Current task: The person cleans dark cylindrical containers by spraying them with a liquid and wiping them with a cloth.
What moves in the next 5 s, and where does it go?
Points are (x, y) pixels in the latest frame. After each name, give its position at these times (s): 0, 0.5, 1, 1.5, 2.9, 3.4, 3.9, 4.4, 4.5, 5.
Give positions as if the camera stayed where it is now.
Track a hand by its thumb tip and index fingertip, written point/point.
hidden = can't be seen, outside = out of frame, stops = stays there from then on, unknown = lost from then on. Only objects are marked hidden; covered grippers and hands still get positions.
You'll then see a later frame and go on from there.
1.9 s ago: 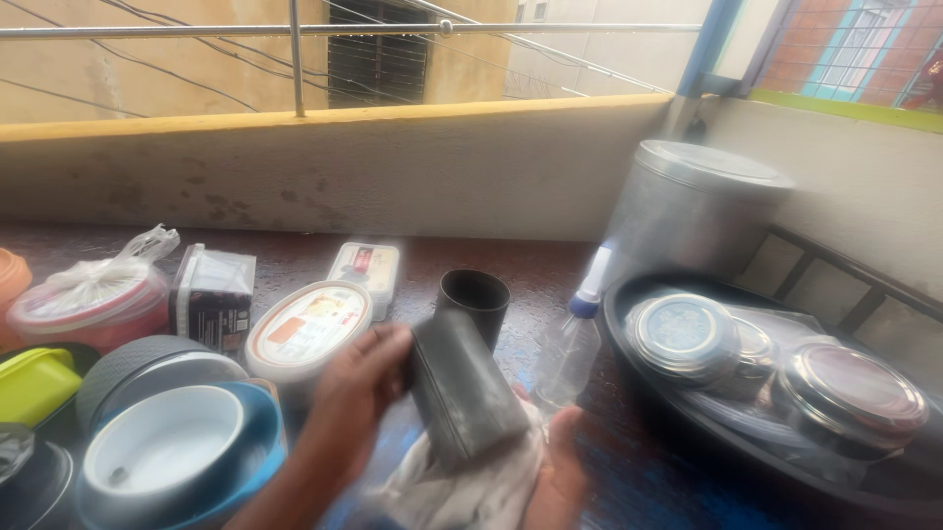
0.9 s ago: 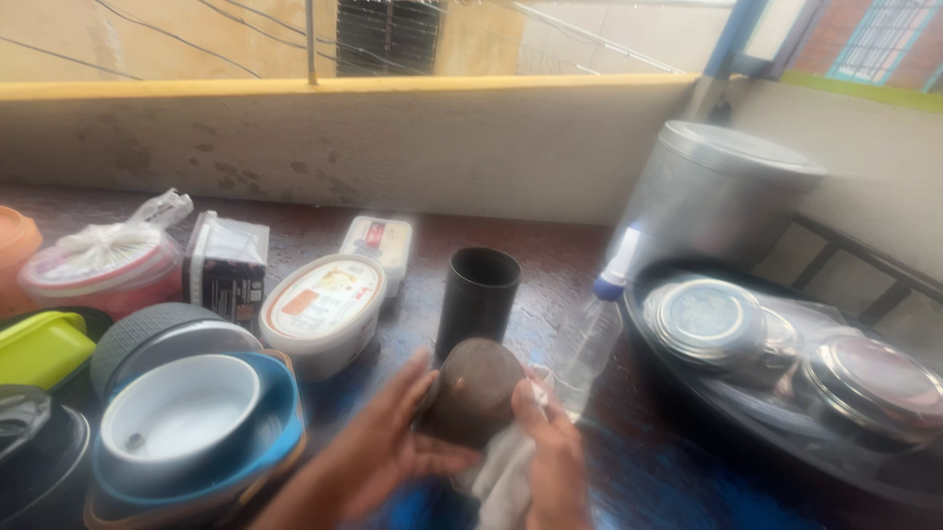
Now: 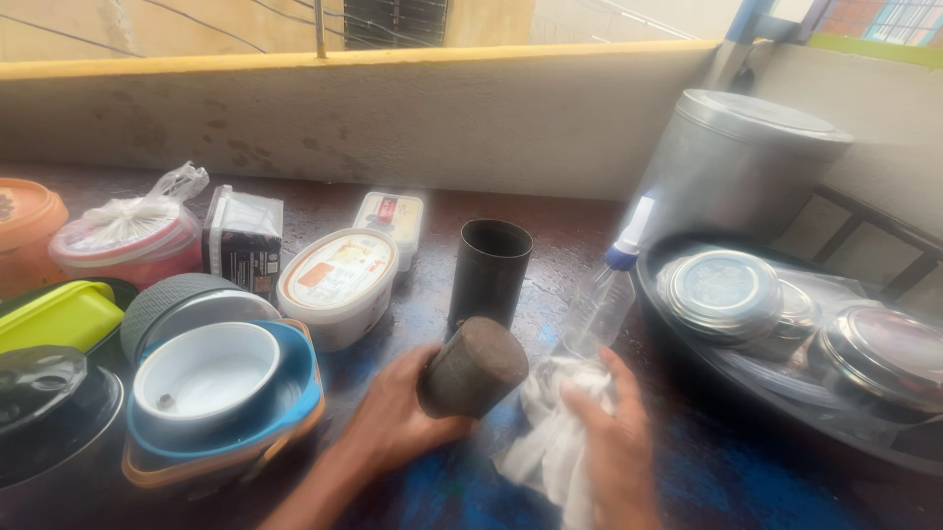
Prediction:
dark cylindrical metal container: (471, 368) (458, 364) (374, 317) (374, 352) (436, 364) (459, 417) (436, 413) (458, 412) (457, 401) (453, 398)
white cloth: (554, 434) (546, 443) (527, 429) (466, 434) (523, 446) (557, 424) (484, 403) (500, 410) (502, 398) (504, 394)
left hand: (468, 425)/(452, 348) (425, 349)/(469, 370) (330, 309)/(373, 321) (304, 355)/(354, 361) (393, 356)/(429, 366) (449, 426)/(461, 389) (439, 465)/(454, 363) (457, 446)/(459, 368) (463, 453)/(445, 354) (459, 435)/(415, 365)
right hand: (572, 388)/(597, 349) (512, 398)/(538, 364) (542, 397)/(551, 345) (432, 430)/(416, 418) (541, 418)/(536, 372) (588, 396)/(595, 366) (481, 392)/(489, 357) (505, 388)/(493, 375) (508, 380)/(495, 377) (510, 379)/(497, 370)

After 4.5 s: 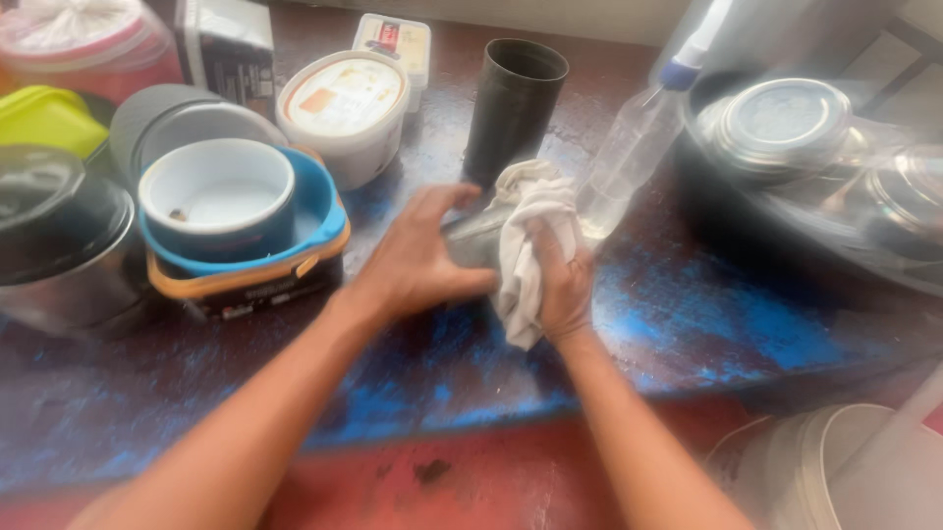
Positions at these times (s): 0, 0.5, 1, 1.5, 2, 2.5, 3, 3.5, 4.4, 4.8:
dark cylindrical metal container: (483, 243) (477, 241) (473, 244) (471, 235) (471, 226) (473, 291) (477, 259) (462, 255) stops
white cloth: (529, 244) (531, 241) (528, 247) (529, 245) (532, 233) (525, 304) (531, 265) (515, 262) (512, 263) (521, 260)
left hand: (491, 289)/(473, 192) (484, 275)/(436, 208) (483, 274)/(434, 204) (488, 263)/(443, 206) (488, 233)/(444, 183) (455, 232)/(466, 231) (463, 225)/(462, 208) (445, 216)/(450, 208) stops
right hand: (539, 225)/(521, 225) (540, 223)/(525, 217) (534, 224)/(524, 211) (542, 221)/(527, 214) (536, 230)/(540, 198) (526, 294)/(524, 259) (528, 253)/(548, 218) (528, 236)/(521, 218) stops

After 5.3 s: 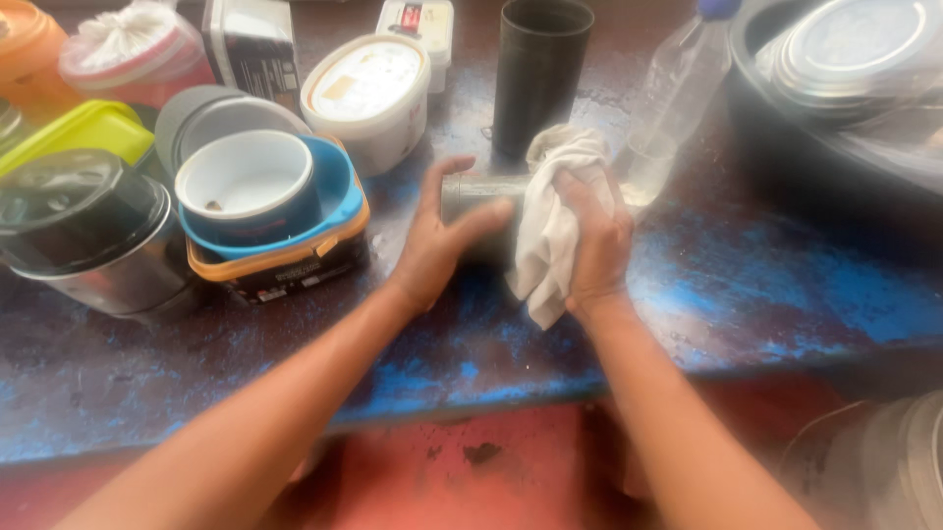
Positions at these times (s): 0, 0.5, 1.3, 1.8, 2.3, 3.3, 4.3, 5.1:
dark cylindrical metal container: (491, 216) (467, 214) (505, 168) (512, 188) (503, 207) (550, 170) (532, 101) (555, 171)
white cloth: (553, 218) (523, 175) (563, 155) (576, 203) (558, 222) (664, 156) (414, 130) (419, 144)
left hand: (484, 198)/(478, 168) (441, 158)/(466, 169) (537, 176)/(523, 146) (546, 174)/(543, 140) (541, 200)/(538, 155) (532, 164)/(492, 124) (488, 70)/(520, 82) (560, 156)/(533, 114)
right hand: (569, 175)/(559, 157) (517, 170)/(510, 151) (568, 146)/(569, 144) (599, 181)/(583, 196) (585, 203)/(547, 217) (560, 155)/(544, 158) (478, 156)/(485, 143) (686, 11)/outside

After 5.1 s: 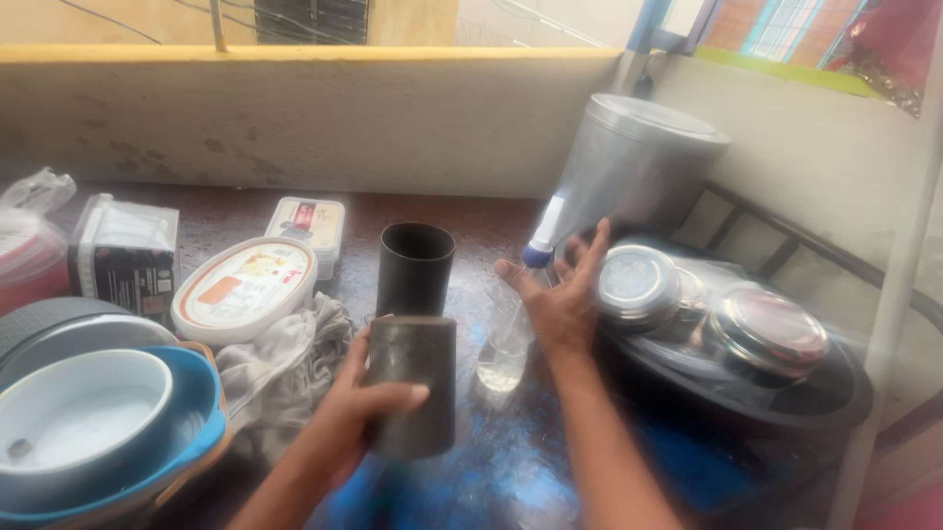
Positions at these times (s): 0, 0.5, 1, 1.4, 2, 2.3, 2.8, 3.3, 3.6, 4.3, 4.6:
dark cylindrical metal container: (411, 384) (418, 381) (385, 354) (377, 329) (385, 231) (404, 264) (374, 293) (413, 274) (382, 285) (390, 382) (382, 387)
clear spray bottle with white and blue nozzle: (517, 312) (517, 312) (518, 397) (530, 414) (558, 377) (555, 404) (576, 384) (558, 376) (569, 367) (543, 310) (540, 312)
left hand: (411, 383)/(393, 327) (436, 433)/(399, 314) (374, 320)/(363, 307) (379, 294)/(370, 252) (318, 204)/(370, 201) (349, 254)/(392, 243) (353, 227)/(415, 227) (412, 219)/(408, 215) (351, 277)/(391, 271) (372, 389)/(355, 363) (381, 389)/(347, 358)
right hand: (497, 264)/(609, 224) (514, 269)/(521, 228) (471, 360)/(471, 328) (457, 393)/(462, 366) (483, 372)/(484, 334) (474, 394)/(485, 358) (505, 368)/(504, 339) (485, 360)/(482, 327) (519, 305)/(530, 277) (516, 257)/(600, 232) (535, 304)/(597, 286)

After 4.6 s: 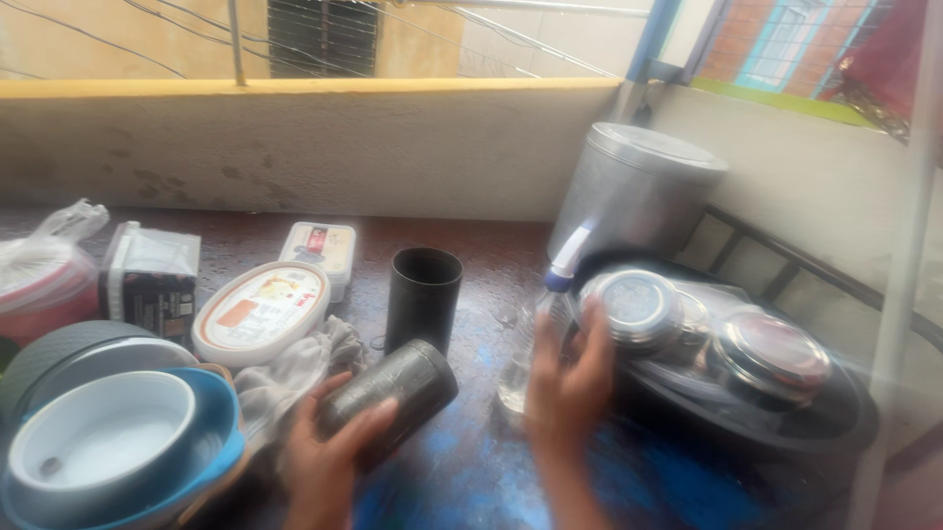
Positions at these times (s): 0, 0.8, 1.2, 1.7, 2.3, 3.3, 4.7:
dark cylindrical metal container: (386, 402) (453, 413) (452, 401) (448, 399) (373, 356) hidden (396, 476)
white cloth: (299, 380) (323, 364) (352, 372) (372, 411) (391, 461) (351, 426) (377, 427)
left hand: (385, 404)/(352, 374) (336, 377)/(337, 360) (437, 405)/(435, 360) (366, 381)/(360, 333) (341, 352)/(386, 354) (376, 399)/(387, 371) (417, 485)/(401, 399)
right hand: (535, 320)/(596, 303) (496, 390)/(453, 388) (466, 389)/(438, 384) (465, 378)/(454, 365) (422, 423)/(452, 359) (397, 427)/(388, 381) (416, 402)/(408, 369)

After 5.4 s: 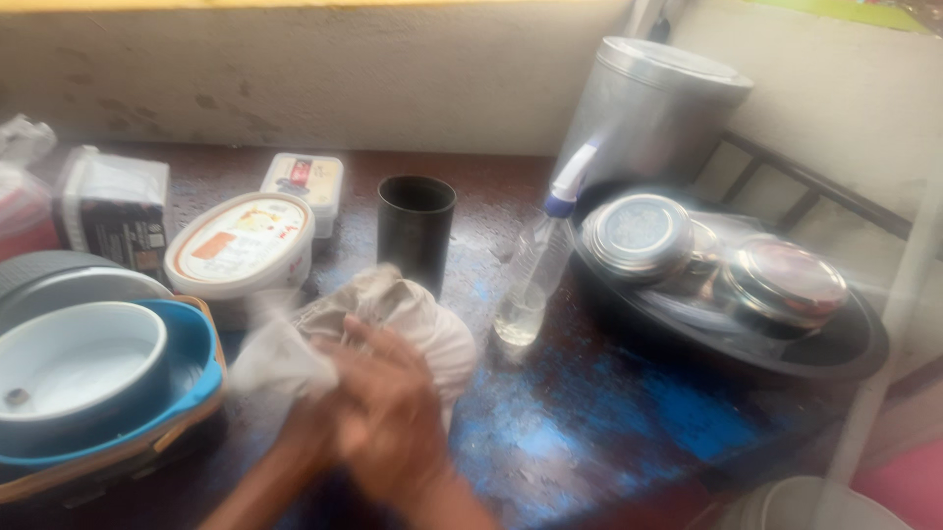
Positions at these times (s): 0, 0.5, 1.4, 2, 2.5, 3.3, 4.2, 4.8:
white cloth: (376, 331) (363, 360) (342, 359) (381, 382) (398, 352) (398, 342) (386, 368) (409, 369)
left hand: (401, 413)/(397, 342) (397, 431)/(398, 353) (384, 431)/(384, 355) (388, 381)/(351, 339) (399, 404)/(392, 358) (387, 412)/(393, 379) (378, 432)/(386, 385) (372, 404)/(366, 346)
right hand: (363, 372)/(340, 334) (354, 372)/(323, 344) (354, 361)/(347, 340) (433, 323)/(427, 336) (380, 349)/(376, 369) (397, 349)/(400, 341) (443, 314)/(426, 317) (466, 318)/(467, 308)

